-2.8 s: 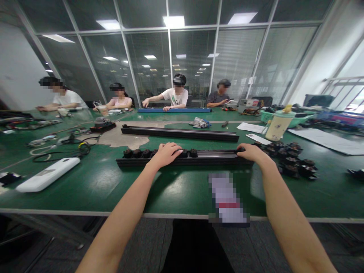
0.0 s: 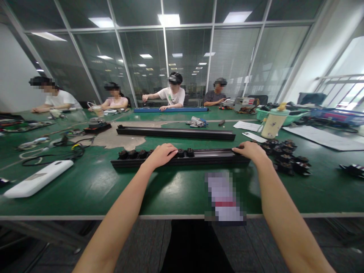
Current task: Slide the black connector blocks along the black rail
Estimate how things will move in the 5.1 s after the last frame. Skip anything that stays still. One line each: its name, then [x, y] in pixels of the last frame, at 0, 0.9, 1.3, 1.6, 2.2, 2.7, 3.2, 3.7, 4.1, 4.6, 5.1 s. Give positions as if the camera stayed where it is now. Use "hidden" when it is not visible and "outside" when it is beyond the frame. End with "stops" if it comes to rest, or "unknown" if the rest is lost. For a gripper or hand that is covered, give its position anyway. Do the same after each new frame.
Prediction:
black connector block: hidden [242, 147] [242, 147] [243, 147] [244, 147] [245, 147] [247, 147] [248, 147] [249, 147] [264, 153] [263, 156]

